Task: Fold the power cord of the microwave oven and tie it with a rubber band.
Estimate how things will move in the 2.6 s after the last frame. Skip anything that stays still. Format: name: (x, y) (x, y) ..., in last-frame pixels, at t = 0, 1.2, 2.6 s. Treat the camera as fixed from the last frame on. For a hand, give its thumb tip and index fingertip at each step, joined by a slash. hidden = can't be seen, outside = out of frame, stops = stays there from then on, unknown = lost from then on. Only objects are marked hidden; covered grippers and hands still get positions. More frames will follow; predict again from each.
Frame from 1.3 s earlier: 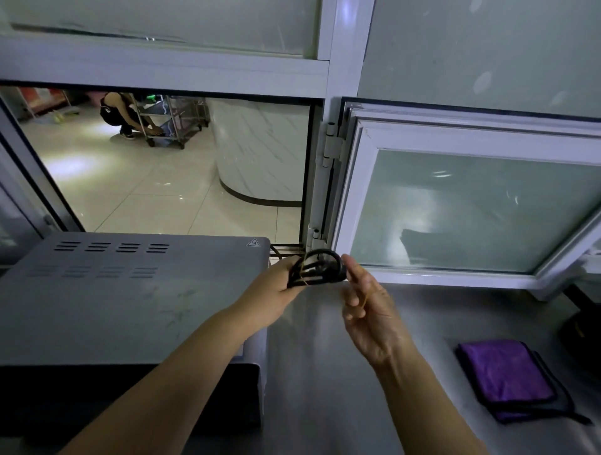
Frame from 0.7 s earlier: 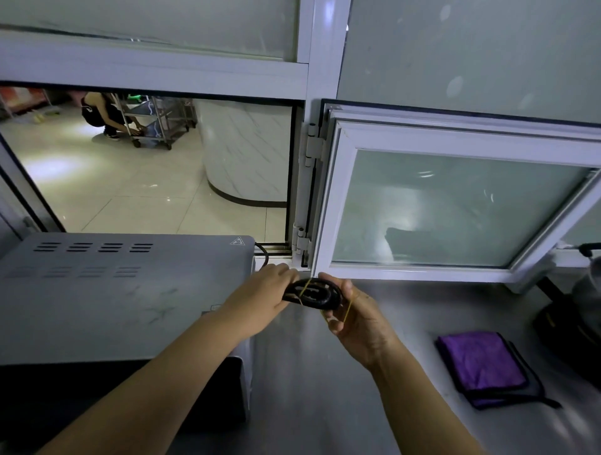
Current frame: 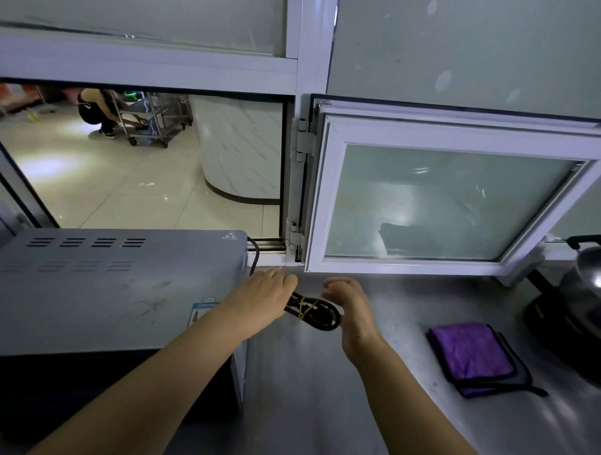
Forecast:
black power cord: (310, 310) (266, 335) (255, 339)
left hand: (261, 315)/(275, 304) (235, 273)/(227, 260) (231, 274)/(231, 267)
right hand: (322, 288)/(322, 287) (258, 347)/(268, 362) (288, 348)/(282, 340)

